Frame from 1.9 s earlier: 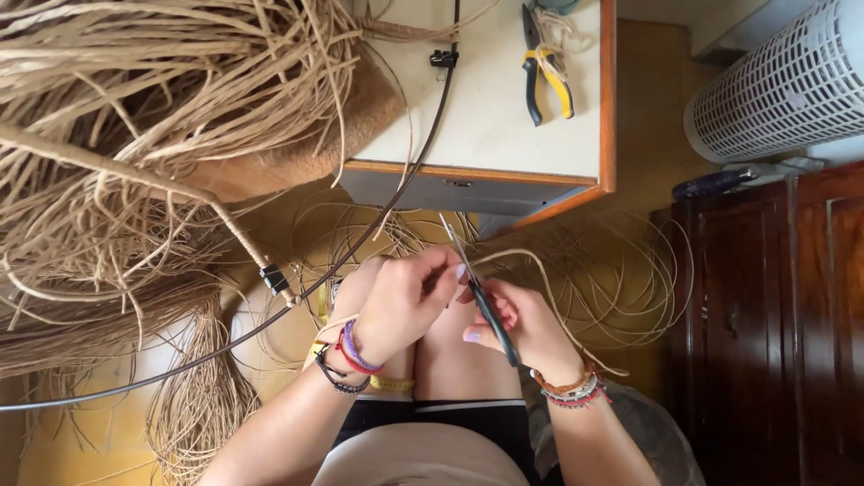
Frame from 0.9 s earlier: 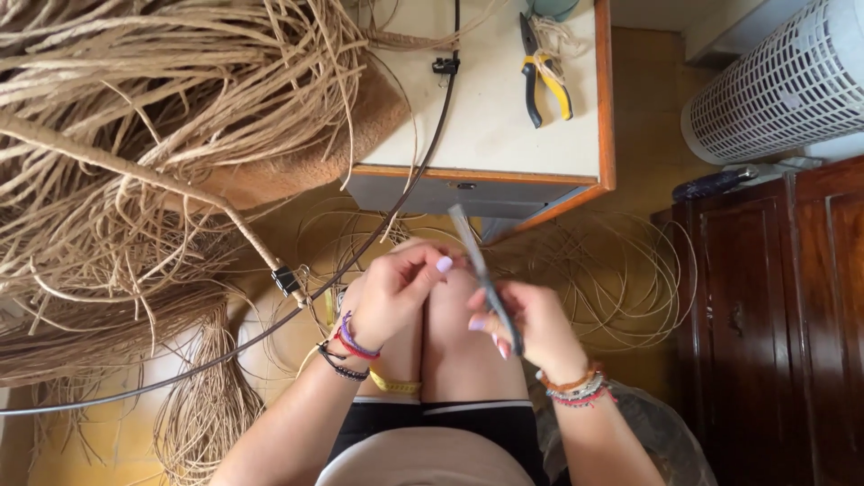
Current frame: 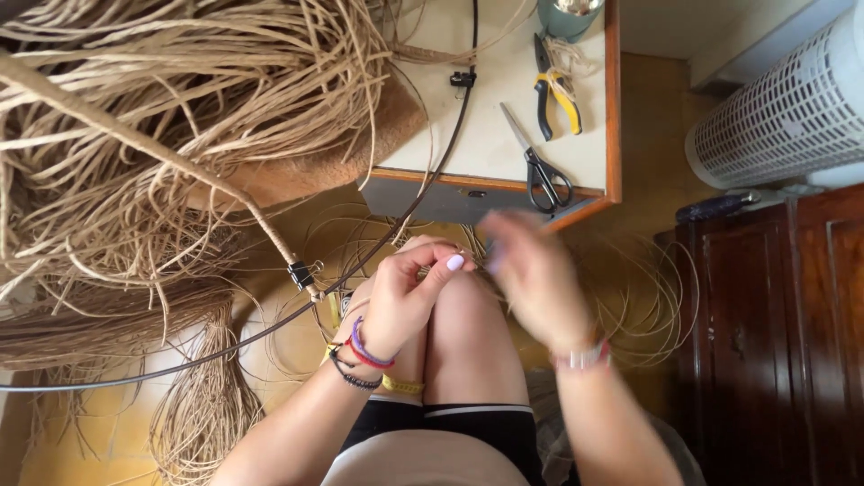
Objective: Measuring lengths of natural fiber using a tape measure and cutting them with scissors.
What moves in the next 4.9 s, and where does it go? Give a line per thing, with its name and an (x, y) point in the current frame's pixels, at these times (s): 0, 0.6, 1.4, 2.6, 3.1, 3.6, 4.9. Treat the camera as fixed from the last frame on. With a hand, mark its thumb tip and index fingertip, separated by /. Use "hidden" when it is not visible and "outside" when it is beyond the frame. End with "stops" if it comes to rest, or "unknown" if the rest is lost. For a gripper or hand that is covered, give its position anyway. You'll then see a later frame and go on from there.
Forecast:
yellow tape measure: (397, 385) (397, 385) (397, 385) (397, 385) (397, 385) (397, 385) (513, 343)
long tan fiber strands: (466, 257) (448, 338) (410, 341) (462, 319) (488, 347) (471, 366) (487, 327)
left hand: (462, 260)/(469, 270) (438, 319)/(443, 309) (332, 306)/(344, 309) (351, 354)/(350, 352) (429, 343)/(429, 336) (480, 385)/(472, 308) (403, 354)/(393, 303)
right hand: (492, 251)/(480, 219) (458, 350)/(454, 379) (484, 344)/(477, 338) (582, 327)/(576, 320) (543, 355)/(539, 346) (497, 364)/(503, 365) (578, 339)/(580, 330)

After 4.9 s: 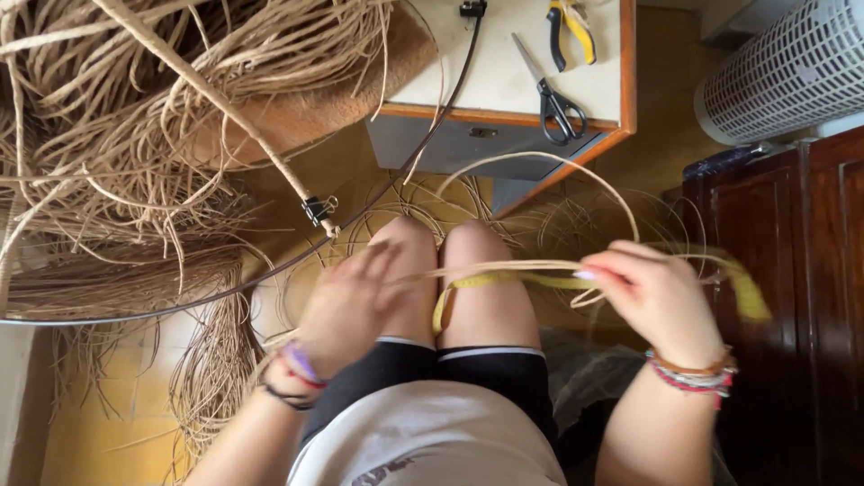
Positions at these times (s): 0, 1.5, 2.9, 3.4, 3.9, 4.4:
yellow tape measure: (520, 277) (472, 277) stops
long tan fiber strands: (493, 266) (488, 257) (460, 284) (469, 264) (504, 299) (489, 293)
left hand: (408, 292)/(398, 243) (380, 285)/(376, 274) (405, 323)/(404, 303) (325, 271)/(322, 268) (496, 310)/(491, 291) (387, 321)/(397, 288)
right hand: (585, 274)/(586, 266) (582, 274)/(575, 272) (526, 292)/(517, 288) (606, 288)/(602, 281) (515, 307)/(513, 305) (544, 291)/(536, 287)

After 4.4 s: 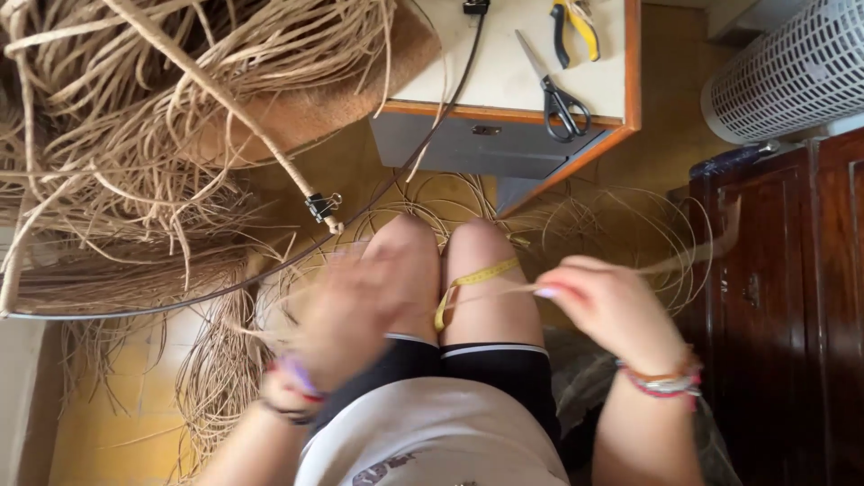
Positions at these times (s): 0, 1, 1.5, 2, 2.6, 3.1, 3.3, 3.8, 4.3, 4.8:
black-handled scissors: (547, 84) (547, 84) (547, 84) (547, 84) (550, 99) (549, 239) (522, 275) (498, 268) (543, 151) (535, 94)
long tan fiber strands: (493, 293) (471, 307) (444, 282) (496, 266) (472, 200) (469, 204) (471, 219) (478, 257) (472, 220) (465, 194)
left hand: (391, 320)/(401, 287) (468, 317)/(459, 303) (345, 301)/(348, 297) (484, 269)/(480, 275) (454, 215)/(453, 237) (450, 218)/(449, 240) (454, 233)/(450, 257) (472, 267)/(465, 299) (465, 235)/(476, 250) (463, 210)/(475, 225)
right hand: (549, 291)/(541, 287) (490, 311)/(480, 307) (543, 283)/(536, 289) (500, 265)/(509, 273) (552, 155)/(569, 108) (552, 256)/(531, 248) (531, 323)/(506, 294) (491, 319)/(496, 314) (542, 196)/(557, 162) (547, 128)/(553, 104)

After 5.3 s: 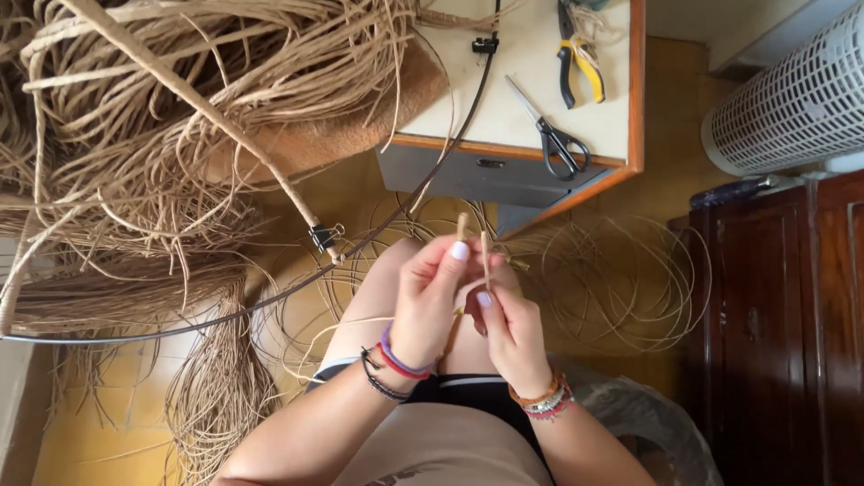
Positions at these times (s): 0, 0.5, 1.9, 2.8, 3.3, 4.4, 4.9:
long tan fiber strands: (473, 246) (489, 264) (507, 303) (510, 316) (491, 323) (504, 287) (510, 318)
left hand: (461, 245)/(487, 244) (487, 279)/(508, 284) (502, 329)/(503, 271) (466, 339)/(475, 326) (500, 362)/(482, 296) (356, 318)/(365, 307) (498, 340)/(492, 326)
right hand: (489, 293)/(466, 297) (474, 304)/(469, 271) (505, 299)/(511, 307) (544, 291)/(557, 316) (520, 291)/(538, 315) (674, 255)/(678, 308) (532, 287)/(549, 308)

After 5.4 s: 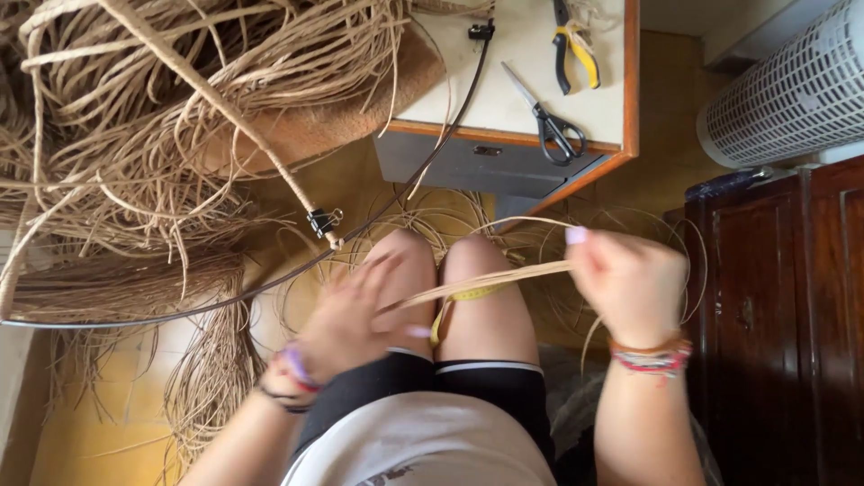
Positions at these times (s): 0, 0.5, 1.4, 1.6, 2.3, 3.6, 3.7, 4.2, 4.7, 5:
long tan fiber strands: (483, 281) (492, 246) (473, 283) (478, 291) (471, 283) (466, 324) (469, 310) (459, 324) (468, 299) (471, 289)
left hand: (422, 331)/(401, 253) (345, 281)/(342, 277) (419, 329)/(418, 269) (474, 311)/(472, 300) (408, 307)/(423, 292) (463, 336)/(459, 314) (415, 324)/(416, 320) (468, 337)/(455, 308) (419, 316)/(418, 310) (475, 303)/(469, 282)
right hand: (583, 233)/(598, 265) (663, 208)/(666, 248) (544, 252)/(560, 267) (490, 263)/(507, 287) (526, 293)/(525, 289) (486, 324)/(467, 312) (524, 314)/(505, 302) (471, 324)/(465, 319) (526, 294)/(512, 299) (486, 291)/(474, 293)

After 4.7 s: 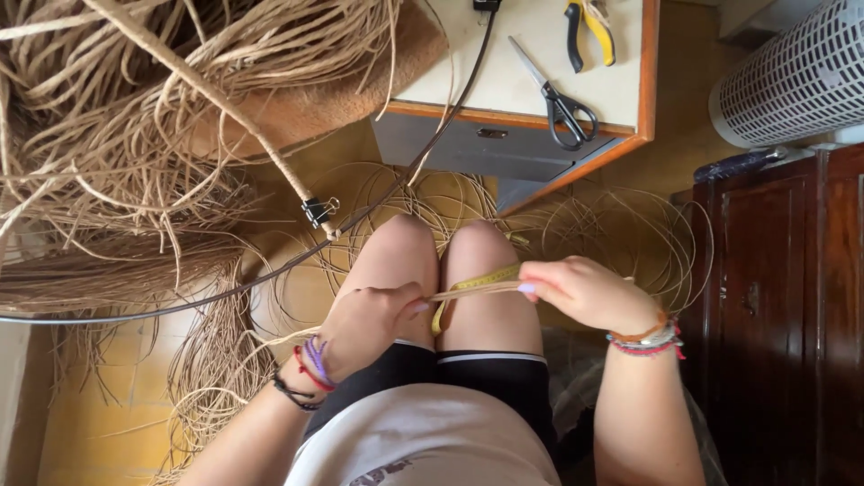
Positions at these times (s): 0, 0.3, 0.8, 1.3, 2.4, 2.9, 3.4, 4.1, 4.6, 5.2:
black-handled scissors: (548, 90) (548, 90) (550, 104) (521, 285) (554, 106) (542, 80) stops
long tan fiber strands: (473, 290) (476, 280) (473, 235) (468, 233) (469, 240) (470, 237) (454, 271) (481, 279) (485, 315) (543, 217)
left hand: (421, 307)/(420, 300) (480, 295)/(473, 273) (461, 251)/(462, 267) (453, 250)/(449, 271) (461, 256)/(460, 280) (461, 252)/(460, 278) (471, 289)/(459, 297) (446, 320)/(447, 309) (444, 323)/(458, 297) (420, 258)/(413, 237)
right hand: (533, 286)/(518, 291) (491, 282)/(478, 284) (566, 155)/(580, 108) (530, 326)/(506, 311) (555, 146)/(574, 122) (503, 198)/(477, 190) (479, 293)/(458, 236) (514, 273)/(505, 267) (538, 319)/(515, 350) (675, 258)/(669, 282)

